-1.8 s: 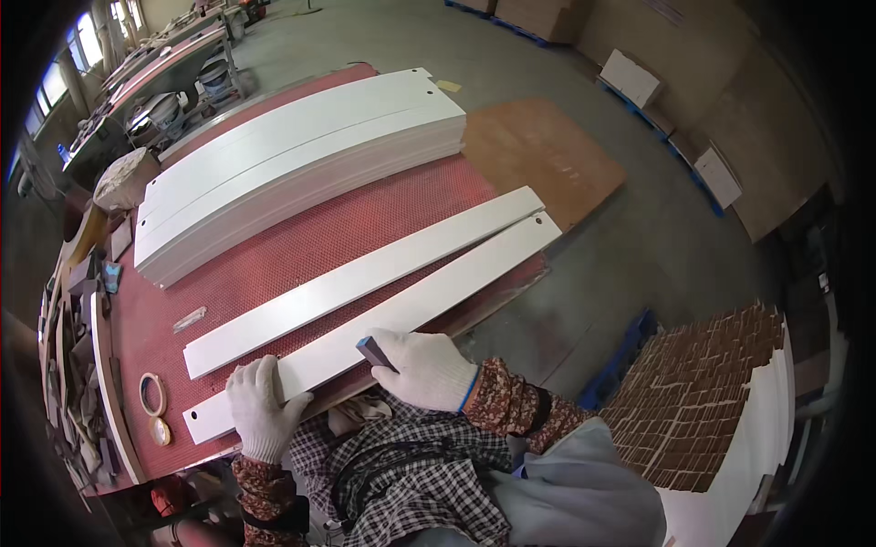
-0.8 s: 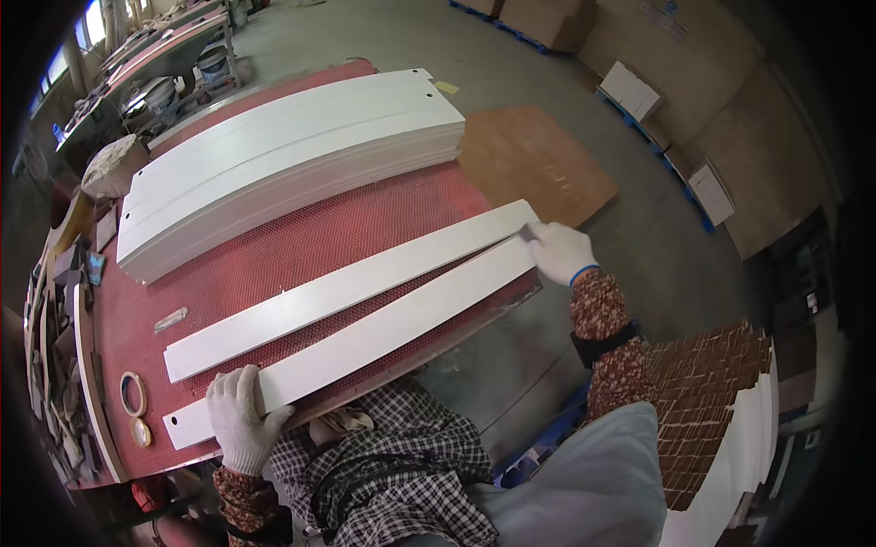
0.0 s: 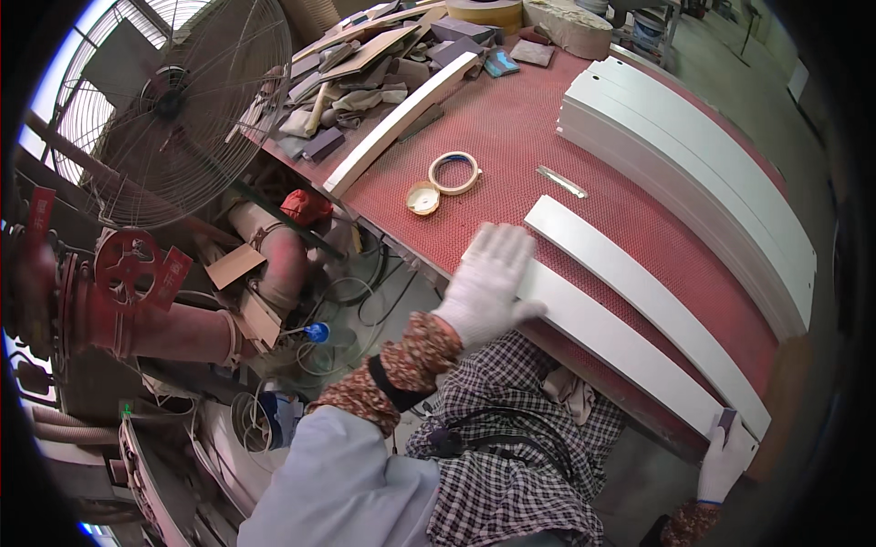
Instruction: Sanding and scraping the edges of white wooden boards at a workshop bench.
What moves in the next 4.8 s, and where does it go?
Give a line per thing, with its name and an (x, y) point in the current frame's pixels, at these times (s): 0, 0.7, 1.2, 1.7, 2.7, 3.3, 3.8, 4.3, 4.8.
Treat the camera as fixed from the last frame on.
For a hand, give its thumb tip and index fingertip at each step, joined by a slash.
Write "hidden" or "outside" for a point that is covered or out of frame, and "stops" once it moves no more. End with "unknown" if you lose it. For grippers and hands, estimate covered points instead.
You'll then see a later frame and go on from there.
purple and blue sanding block: (727, 421) (668, 293) (497, 168) (442, 178) (473, 163) (774, 474) (765, 453) (765, 446) (766, 445)
white board with two holes: (623, 342) (603, 327) (595, 306) (537, 261) (572, 285) (649, 371) (666, 381) stops
left hand: (543, 303)/(525, 232) (509, 282)/(471, 229) (587, 326)/(584, 271) (589, 326)/(606, 283) (592, 332)/(594, 313) (564, 311)/(572, 271) (619, 372)/(645, 322) stops
right hand: (721, 431)/(734, 415) (671, 295)/(675, 278) (493, 168)/(498, 160) (440, 179)/(443, 170) (470, 164)/(474, 156) (779, 472)/(781, 469) (768, 453)/(768, 453) (767, 447)/(768, 448) (767, 445)/(768, 446)

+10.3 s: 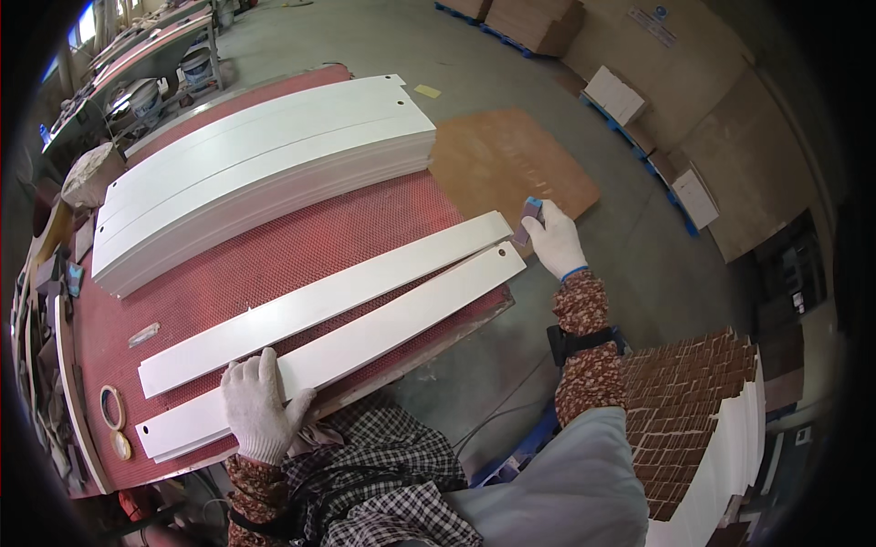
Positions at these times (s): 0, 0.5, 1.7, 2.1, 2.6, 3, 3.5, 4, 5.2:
purple and blue sanding block: (528, 219) (534, 219) (266, 313) (159, 305) (165, 306) (169, 307) stops
thin metal scraper blade: (142, 334) (142, 334) (142, 334) (142, 334) (142, 334) (144, 337) (137, 445) (141, 456) (135, 452)
white board with two holes: (348, 342) (346, 346) (250, 386) (235, 398) (232, 391) (233, 389) (247, 394) (257, 385) (269, 372)
left hand: (308, 393)/(266, 352) (307, 393)/(267, 350) (264, 426)/(215, 397) (207, 434)/(164, 424) (252, 403)/(217, 381) (251, 397)/(219, 377) (256, 398)/(240, 386) (262, 396)/(252, 381) (270, 384)/(254, 356)
right hand: (526, 218)/(533, 215) (531, 220)/(537, 215) (286, 300)/(271, 271) (179, 301)/(165, 288) (182, 299)/(177, 275) (170, 316)/(168, 303) (165, 410)/(159, 405) (171, 418)/(159, 419) (173, 425)/(163, 425)

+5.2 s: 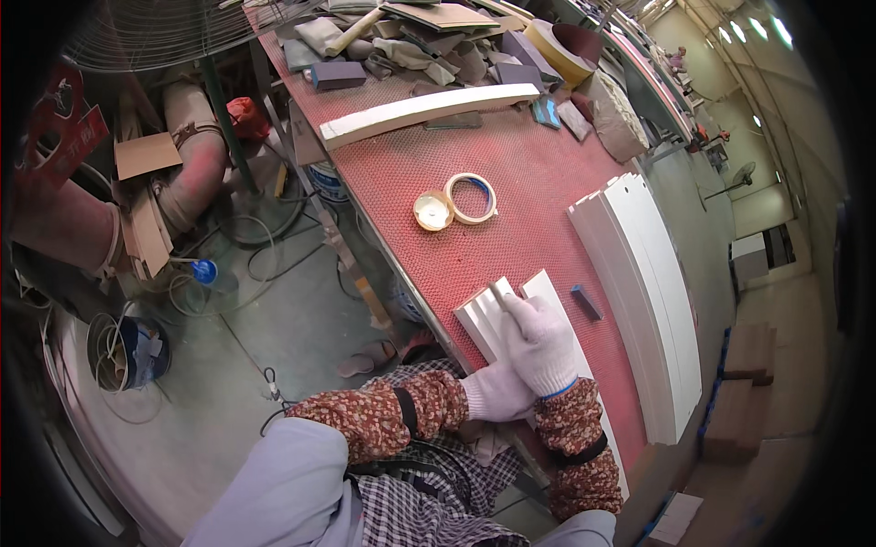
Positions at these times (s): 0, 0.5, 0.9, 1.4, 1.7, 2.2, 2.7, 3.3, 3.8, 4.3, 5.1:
thin metal scraper blade: (498, 295) (468, 310) (484, 287) (538, 308) (584, 358) (590, 390) (582, 388) (570, 380) (563, 376) (555, 373) (615, 499)
white board with two holes: (538, 397) (532, 392) (532, 384) (538, 386) (542, 389) (553, 398) (548, 397) (544, 395) (541, 413) (534, 417) (559, 433)
left hand: (530, 401)/(544, 377) (528, 399)/(537, 386) (521, 376)/(541, 367) (543, 397)/(555, 376) (539, 404)/(551, 375) (480, 316)/(482, 273) (467, 299)/(473, 274) (457, 300)/(465, 274) (431, 283)/(442, 257) (427, 265)/(437, 242) (512, 372)/(547, 336)
right hand: (502, 323)/(498, 307) (497, 314)/(497, 300) (479, 318)/(476, 302) (538, 333)/(539, 313) (575, 376)/(580, 356) (577, 403)/(578, 391) (565, 399)/(567, 389) (553, 394)/(558, 382) (540, 383)/(541, 373) (532, 378)/(535, 367) (595, 500)/(596, 496)

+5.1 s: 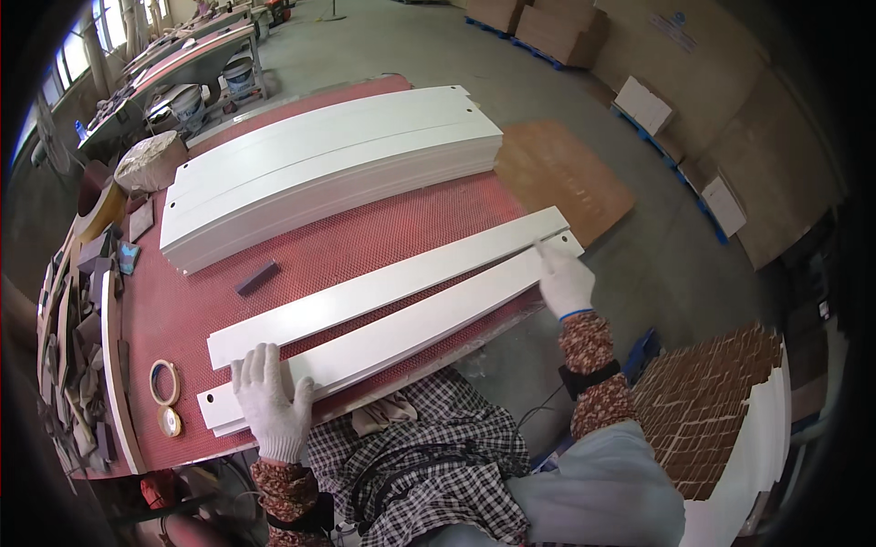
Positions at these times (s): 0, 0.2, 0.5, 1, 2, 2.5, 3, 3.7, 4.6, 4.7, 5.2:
thin metal scraper blade: (541, 249) (555, 248) (507, 270) (485, 289) (575, 249) (540, 282) (482, 262) (477, 257) (474, 243) (473, 240) (517, 256)
white board with two holes: (402, 328) (404, 327) (408, 327) (404, 331) (415, 322) (398, 301) (321, 167) (320, 135) (316, 124) stops
left hand: (303, 383)/(267, 347) (345, 377)/(310, 332) (352, 377)/(314, 332) (352, 378)/(314, 332) (367, 378)/(335, 332) (353, 357)/(320, 318) (278, 210)/(253, 180) (287, 165)/(265, 157) (342, 379)/(320, 313) (363, 400)/(338, 335) (372, 380)/(343, 336)
right hand: (541, 265)/(538, 259) (557, 259)/(552, 249) (514, 286)/(511, 279) (504, 299)/(503, 294) (572, 261)/(569, 261) (536, 292)/(534, 292) (489, 272)/(492, 268) (483, 269)/(486, 268) (480, 260)/(485, 254) (480, 256)/(483, 250) (536, 270)/(527, 260)

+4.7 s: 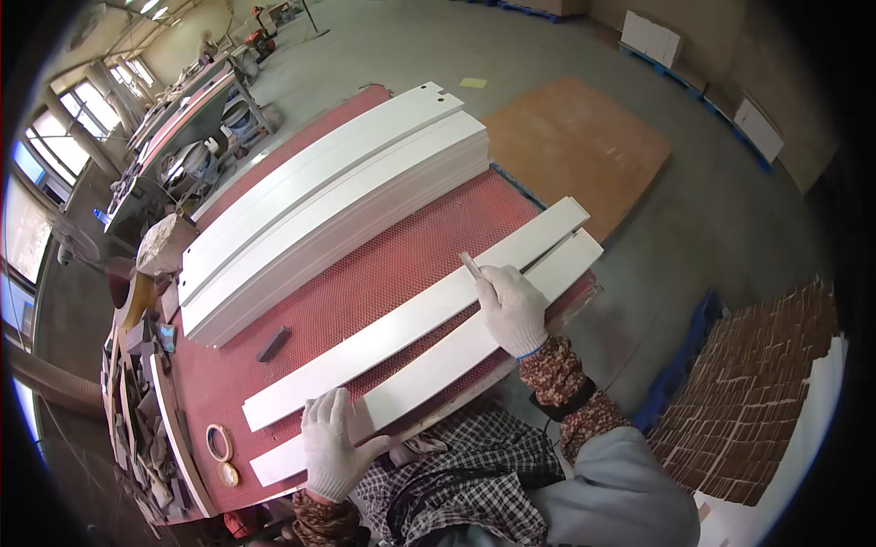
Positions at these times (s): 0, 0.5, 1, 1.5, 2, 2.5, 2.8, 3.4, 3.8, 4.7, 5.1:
thin metal scraper blade: (469, 265) (529, 265) (540, 261) (552, 269) (440, 338) (311, 411) (321, 410) (290, 458) (285, 457) (279, 444) (301, 466)
left hand: (384, 443)/(348, 390) (396, 420)/(358, 385) (395, 422)/(358, 388) (410, 413)/(360, 379) (301, 468)/(256, 467) (312, 465)/(270, 459) (310, 462)/(273, 457) (311, 456)/(277, 456) stops
right hand: (480, 282)/(484, 274) (553, 278)/(542, 267) (570, 268)/(560, 258) (556, 278)/(558, 266) (452, 351)/(446, 335) (328, 421)/(309, 409) (336, 420)/(316, 408) (307, 459)/(288, 453) (299, 461)/(288, 455) (300, 458)/(280, 452) (309, 462)/(287, 459)

